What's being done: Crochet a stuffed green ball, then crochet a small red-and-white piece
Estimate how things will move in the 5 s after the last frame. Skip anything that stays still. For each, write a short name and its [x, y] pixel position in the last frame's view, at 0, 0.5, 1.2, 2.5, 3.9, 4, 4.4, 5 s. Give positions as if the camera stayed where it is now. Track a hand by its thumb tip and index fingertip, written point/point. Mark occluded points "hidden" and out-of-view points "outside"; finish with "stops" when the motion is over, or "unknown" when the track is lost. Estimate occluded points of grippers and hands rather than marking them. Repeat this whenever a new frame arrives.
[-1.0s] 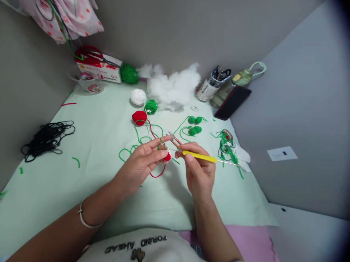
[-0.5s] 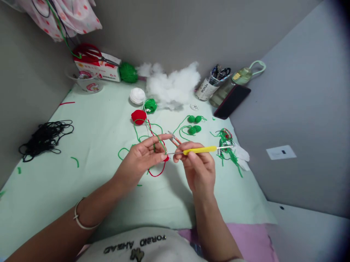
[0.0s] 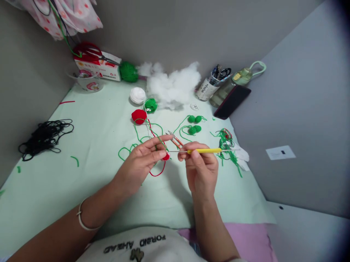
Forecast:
yellow-handled crochet hook: [202, 151] [193, 164] [198, 162] [201, 153] [205, 154] [206, 153] [207, 176] [197, 196]
small red-and-white crochet piece: [166, 156] [171, 158] [175, 161] [171, 156] [175, 163] [177, 166] [169, 162] [171, 163]
green working yarn strand: [161, 142] [163, 143] [167, 143] [163, 143] [169, 147] [170, 149] [163, 145] [166, 152]
left hand: [168, 150]/[171, 136] [173, 152]/[173, 135] [175, 156]/[178, 138] [171, 155]/[172, 139] [175, 166]/[181, 145] [174, 162]/[181, 147] [171, 156]/[173, 141] [173, 161]/[178, 145]
right hand: [191, 151]/[187, 148] [173, 156]/[174, 154] [177, 158]/[180, 156] [187, 150]/[180, 148] [194, 154]/[187, 157] [195, 154]/[188, 158] [184, 165]/[175, 163] [179, 171]/[173, 164]

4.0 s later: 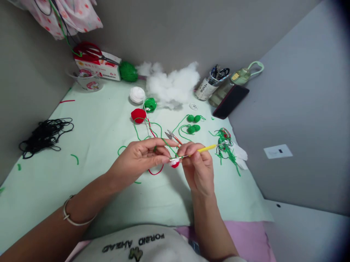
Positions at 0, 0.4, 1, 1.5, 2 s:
yellow-handled crochet hook: [203, 150] [204, 172] [194, 191] [197, 173] [199, 157]
small red-and-white crochet piece: [175, 163] [168, 159] [169, 160] stops
green working yarn strand: [168, 146] [162, 142] [165, 149] [162, 145] [163, 146]
left hand: [172, 159]/[179, 144] [169, 153]/[171, 139] [172, 158]/[176, 142] [172, 156]/[172, 138] [171, 156]/[174, 142]
right hand: [193, 151]/[186, 155] [182, 162]/[173, 160] [178, 168]/[171, 161] [175, 159]/[168, 154] [183, 152]/[176, 151]

